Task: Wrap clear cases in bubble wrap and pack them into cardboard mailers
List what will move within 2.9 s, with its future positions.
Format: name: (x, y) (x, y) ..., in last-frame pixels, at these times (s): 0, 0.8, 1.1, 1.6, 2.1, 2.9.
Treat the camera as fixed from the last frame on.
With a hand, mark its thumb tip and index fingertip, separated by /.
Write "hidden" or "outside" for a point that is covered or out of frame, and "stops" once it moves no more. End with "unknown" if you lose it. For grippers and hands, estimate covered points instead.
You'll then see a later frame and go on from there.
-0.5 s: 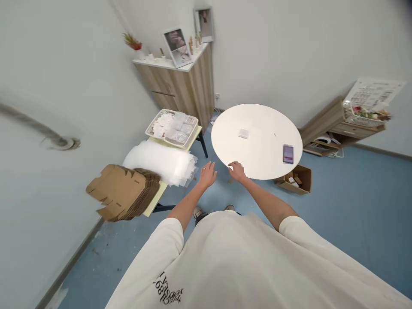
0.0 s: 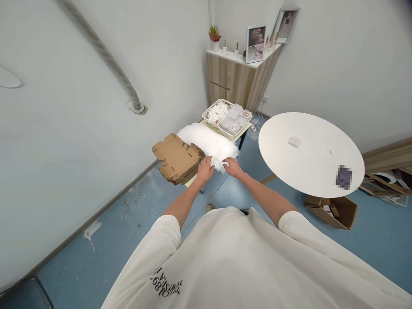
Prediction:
flat brown cardboard mailer: (175, 156) (172, 152) (172, 152) (173, 148) (230, 139) (317, 169)
left hand: (213, 165)/(212, 157) (184, 169)/(181, 165) (180, 172)/(184, 164) (181, 163)/(185, 150) (232, 153)/(236, 141) (307, 179)/(309, 174)
right hand: (225, 164)/(223, 162) (197, 162)/(191, 159) (193, 163)/(186, 158) (192, 151)/(185, 145) (241, 146)/(237, 136) (316, 184)/(313, 174)

